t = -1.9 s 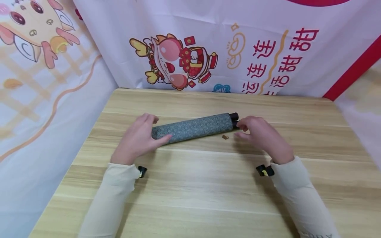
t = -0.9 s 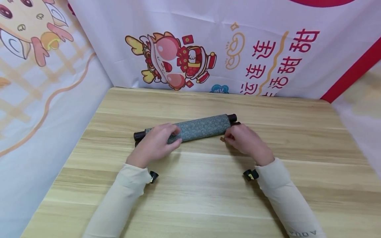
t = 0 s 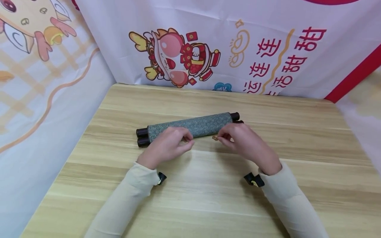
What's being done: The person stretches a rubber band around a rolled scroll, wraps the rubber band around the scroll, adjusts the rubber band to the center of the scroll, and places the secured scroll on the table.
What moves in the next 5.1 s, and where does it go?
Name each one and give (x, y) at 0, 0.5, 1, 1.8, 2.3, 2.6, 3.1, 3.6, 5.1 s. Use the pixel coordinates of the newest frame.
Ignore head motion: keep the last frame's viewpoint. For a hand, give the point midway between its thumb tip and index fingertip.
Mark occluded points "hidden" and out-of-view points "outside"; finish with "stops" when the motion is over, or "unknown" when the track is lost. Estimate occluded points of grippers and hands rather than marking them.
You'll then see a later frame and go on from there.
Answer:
thin tan rubber band: (215, 138) (210, 143) (207, 144) (207, 147) (208, 143) (208, 143) (215, 135) (209, 142) (207, 137)
left hand: (191, 141) (200, 147) (201, 150) (204, 148) (201, 146) (199, 146) (196, 145) (201, 144) (188, 139)
right hand: (215, 141) (210, 145) (208, 147) (205, 149) (209, 146) (212, 143) (217, 139) (211, 145) (220, 140)

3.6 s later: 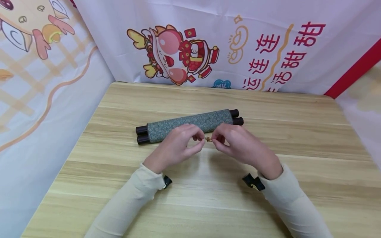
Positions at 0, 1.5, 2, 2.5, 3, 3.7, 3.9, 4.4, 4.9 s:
thin tan rubber band: (208, 139) (207, 134) (206, 128) (204, 125) (224, 133) (208, 148) (210, 149) (205, 135) (205, 136)
left hand: (201, 141) (188, 136) (173, 127) (165, 124) (184, 133) (202, 145) (204, 147) (193, 136) (197, 137)
right hand: (211, 142) (219, 137) (230, 131) (235, 128) (227, 132) (210, 147) (210, 148) (217, 138) (210, 141)

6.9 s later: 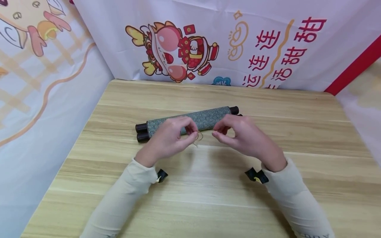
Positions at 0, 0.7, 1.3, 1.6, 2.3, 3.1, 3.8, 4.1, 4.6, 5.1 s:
green patterned rolled scroll: (193, 119) (193, 119) (193, 119) (193, 119) (193, 119) (193, 119) (191, 124) (191, 124) (184, 123) (180, 126)
thin tan rubber band: (198, 138) (204, 143) (201, 138) (204, 130) (223, 134) (235, 127) (237, 125) (236, 125) (245, 126) (247, 124)
left hand: (194, 134) (198, 138) (186, 130) (184, 129) (187, 130) (198, 123) (209, 119) (210, 123) (208, 120) (201, 119)
right hand: (211, 134) (201, 138) (212, 136) (218, 132) (220, 131) (231, 126) (237, 123) (237, 124) (240, 123) (244, 119)

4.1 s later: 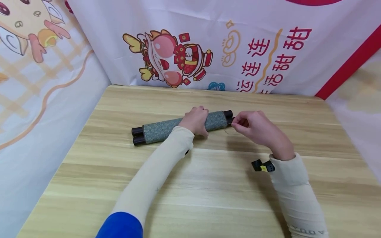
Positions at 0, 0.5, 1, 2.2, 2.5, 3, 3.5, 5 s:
green patterned rolled scroll: (185, 127) (179, 126) (174, 128) (172, 140) (173, 141) (171, 140) (168, 139) (173, 143)
thin tan rubber band: (229, 128) (238, 129) (240, 127) (231, 126) (227, 127) (224, 128) (221, 128) (222, 133)
left hand: (205, 126) (203, 123) (196, 122) (193, 137) (194, 139) (194, 135) (191, 133) (197, 138)
right hand: (230, 127) (233, 125) (237, 122) (231, 124) (228, 126) (224, 128) (222, 129) (220, 128)

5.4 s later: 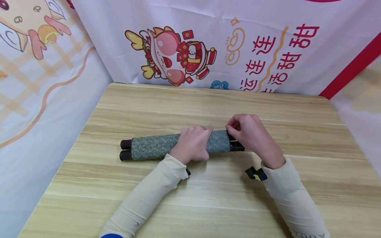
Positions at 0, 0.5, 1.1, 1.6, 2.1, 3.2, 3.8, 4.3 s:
green patterned rolled scroll: (181, 145) (180, 145) (183, 147) (180, 146) (173, 143) (168, 142) (164, 139) (149, 136)
thin tan rubber band: (233, 140) (233, 139) (233, 142) (223, 139) (215, 132) (210, 126) (203, 128) (192, 117)
left hand: (204, 142) (204, 141) (207, 145) (205, 142) (198, 134) (196, 130) (193, 125) (180, 117)
right hand: (224, 128) (228, 128) (225, 132) (219, 135) (216, 138) (213, 135) (203, 136) (202, 158)

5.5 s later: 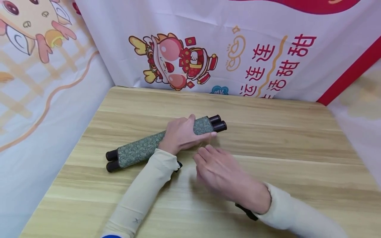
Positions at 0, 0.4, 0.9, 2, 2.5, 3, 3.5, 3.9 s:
green patterned rolled scroll: (166, 142) (168, 144) (164, 145) (166, 145) (163, 143) (176, 149) (174, 146) (172, 144)
thin tan rubber band: (208, 138) (221, 128) hidden (214, 126) (221, 124) (224, 128) (220, 131) (216, 134)
left hand: (200, 128) (200, 123) (194, 122) (199, 127) (192, 124) (207, 133) (205, 131) (202, 129)
right hand: (199, 165) (225, 140) (227, 133) (217, 124) (231, 134) (224, 114) unknown

